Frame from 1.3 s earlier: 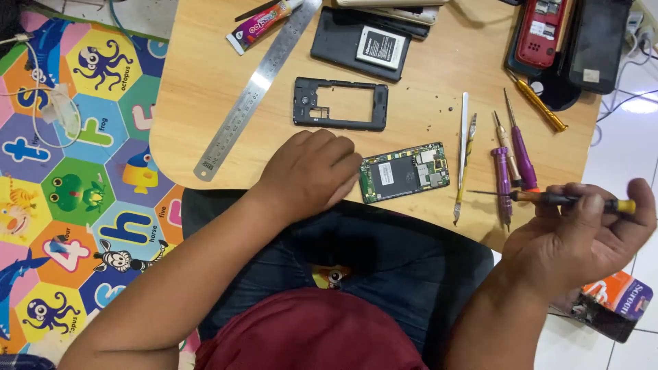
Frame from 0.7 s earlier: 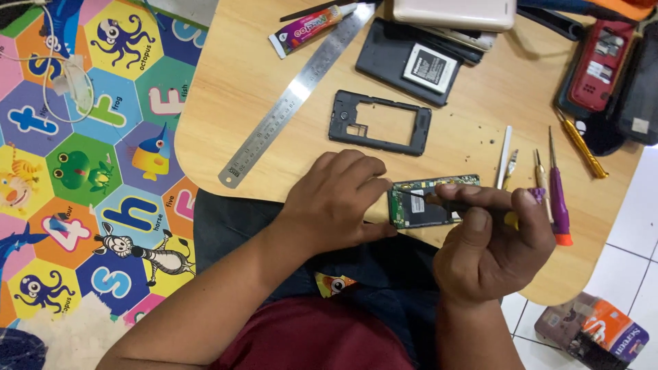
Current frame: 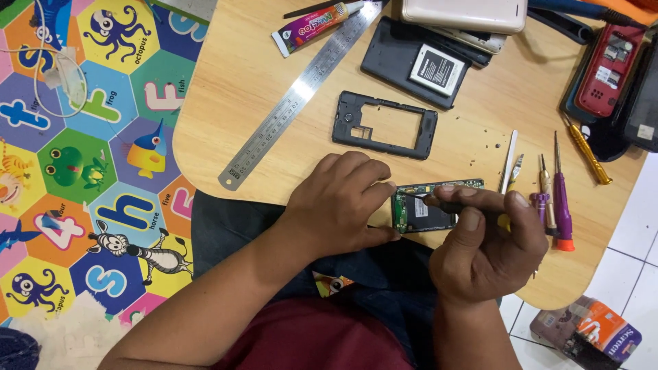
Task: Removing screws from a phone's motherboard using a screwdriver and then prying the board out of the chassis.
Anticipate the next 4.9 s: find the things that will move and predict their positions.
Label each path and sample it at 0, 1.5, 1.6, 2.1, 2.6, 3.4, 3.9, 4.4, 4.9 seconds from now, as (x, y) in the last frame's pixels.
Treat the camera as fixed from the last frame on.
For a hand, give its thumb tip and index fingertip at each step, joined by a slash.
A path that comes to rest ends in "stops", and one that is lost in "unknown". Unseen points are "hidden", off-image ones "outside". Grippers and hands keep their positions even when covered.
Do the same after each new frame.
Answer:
black screwdriver with yellow cap: (463, 209) (450, 210) (449, 211) (444, 206) (441, 208) (429, 208) (429, 210) (436, 214) (435, 213)
left hand: (395, 233)/(390, 189) (432, 218)/(448, 212) (434, 214)/(442, 214) (439, 214)/(441, 201) (430, 213)/(451, 208) (423, 224)/(417, 201) (423, 218)/(430, 214) (428, 216)/(443, 218) (418, 216)/(444, 217)
right hand: (477, 213)/(515, 202) (433, 272)/(468, 204) (432, 265)/(467, 204) (427, 265)/(469, 205) (425, 257)/(465, 204) (416, 259)/(454, 209) (424, 251)/(462, 209) (421, 234)/(462, 210) (420, 255)/(464, 212)

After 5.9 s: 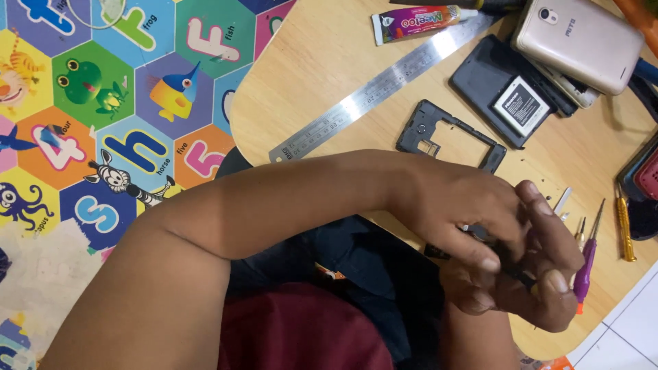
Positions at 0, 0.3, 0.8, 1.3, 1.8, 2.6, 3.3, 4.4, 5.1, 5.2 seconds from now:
left hand: (494, 271)/(509, 271) (490, 276)/(497, 259) (493, 259)/(472, 241) (489, 261)/(514, 254) (484, 250)/(471, 234) (485, 263)/(473, 240) (493, 266)/(486, 250) (489, 274)/(480, 257) (480, 263)/(488, 259) (480, 267)/(485, 254)
right hand: (486, 296)/(554, 280) (490, 289)/(555, 277) (564, 291)/(561, 255) (581, 289)/(520, 222) (578, 293)/(528, 226) (548, 280)/(519, 213) (566, 285)/(533, 211) (561, 296)/(531, 219) (562, 287)/(533, 213) (555, 293)/(527, 217)

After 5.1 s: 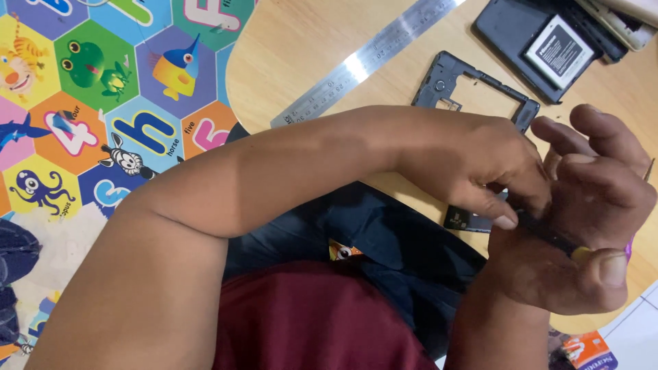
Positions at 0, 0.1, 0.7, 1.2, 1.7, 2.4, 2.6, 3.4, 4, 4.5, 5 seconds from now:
black screwdriver with yellow cap: (537, 227) (533, 229) (536, 230) (542, 232) (531, 230) (551, 223) (561, 227) (610, 240) (591, 211) stops
purple metal screwdriver: hidden hidden hidden hidden hidden hidden hidden hidden (580, 246) (633, 322) outside
left hand: (505, 229)/(514, 225) (505, 234)/(510, 220) (500, 237)/(512, 207) (513, 233)/(522, 229) (503, 240)/(504, 207) (517, 247)/(517, 200) (520, 150)/(503, 149) (447, 185)/(444, 184) (434, 180)/(438, 181) (435, 190)/(453, 188) (442, 185)/(458, 183)
right hand: (607, 252)/(571, 168) (599, 259)/(563, 174) (602, 256)/(564, 169) (610, 255)/(573, 170) (601, 260)/(566, 170) (645, 262)/(582, 172) (637, 276)/(584, 213) (586, 255)/(592, 256) (555, 266)/(579, 274) (605, 320)/outside outside

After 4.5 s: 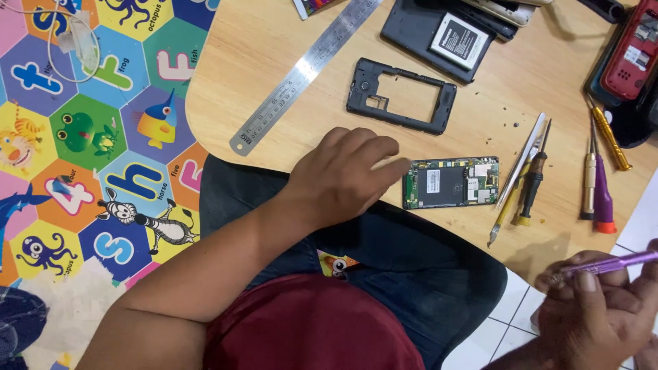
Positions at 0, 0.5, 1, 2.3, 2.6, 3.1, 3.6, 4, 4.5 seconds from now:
purple metal screwdriver: (607, 265) outside (609, 195) (475, 171) (470, 172) (466, 173) (458, 169) (473, 174) (462, 162)
purple screwdriver with orange cap: (602, 185) (602, 185) (580, 175) (558, 172) stops
left hand: (392, 173)/(402, 166) (394, 167)/(405, 160) (392, 164)/(402, 159) (419, 208)/(397, 160) (411, 211)/(396, 160) (406, 212)/(396, 160) (405, 208)/(394, 158) (398, 199)/(391, 163) (399, 195)/(390, 165)
right hand: (580, 268)/(650, 239) outside (580, 202)/(626, 164) (460, 170)/(516, 178) (455, 171)/(508, 180) (452, 173)/(503, 182) (516, 178)/(518, 181) (513, 168)/(489, 166) (476, 157)/(463, 171)

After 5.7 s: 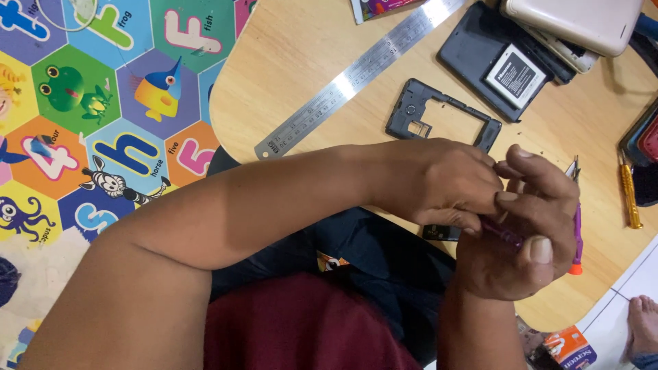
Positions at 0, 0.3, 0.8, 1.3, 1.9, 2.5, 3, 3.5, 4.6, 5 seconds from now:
purple metal screwdriver: (501, 232) (500, 234) (499, 237) (497, 235) (501, 235) (490, 240) (498, 238) (504, 235) (501, 231) (495, 226)
left hand: (480, 234)/(486, 226) (482, 235)/(485, 220) (476, 233)/(462, 227) (474, 233)/(473, 218) (478, 227)/(482, 221) (473, 233)/(475, 235) (473, 227)/(470, 221) (479, 244)/(492, 228) (477, 224)/(477, 215) (472, 236)/(481, 224)
right hand: (540, 242)/(502, 204) (543, 245)/(502, 205) (534, 242)/(510, 191) (536, 246)/(514, 191) (539, 251)/(520, 192) (522, 259)/(518, 194) (538, 258)/(537, 195) (544, 251)/(543, 184) (544, 249)/(540, 186) (547, 244)/(534, 186)

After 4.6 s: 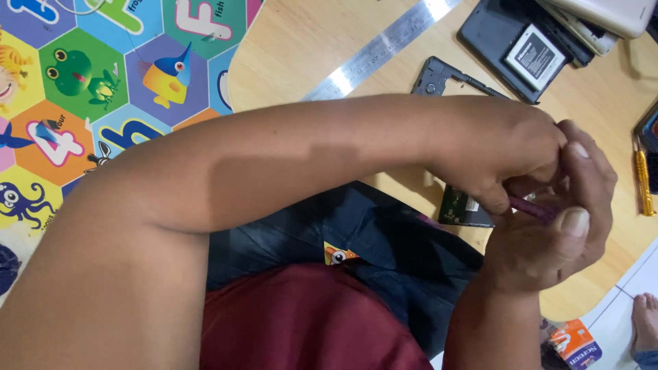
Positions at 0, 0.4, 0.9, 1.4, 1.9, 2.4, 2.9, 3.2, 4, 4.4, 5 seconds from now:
purple metal screwdriver: (528, 208) (522, 202) (516, 204) (539, 211) (588, 234) (590, 243) (546, 234) (594, 255) (604, 271) (596, 272) (599, 272)
opened phone with exposed motherboard: (473, 209) (473, 209) (473, 209) (473, 209) (473, 209) (473, 209) (473, 209) (473, 209) (473, 209) (481, 202) (476, 195)
left hand: (499, 205)/(500, 195) (495, 216)/(504, 204) (470, 201)/(491, 171) (454, 176)/(456, 177) (447, 171)/(449, 179) (449, 168)/(447, 180) (457, 178)/(453, 177) (493, 173)/(511, 160) (530, 168)/(544, 159) (446, 236)/(469, 173) (422, 210)/(455, 160)
right hand: (580, 217)/(573, 157) (584, 211)/(566, 157) (528, 209)/(577, 198) (560, 212)/(614, 212) (622, 237)/(657, 246) (622, 246)/outside (577, 238)/(618, 247) (628, 264)/outside (640, 283)/outside (627, 282)/(656, 294) (630, 289)/outside

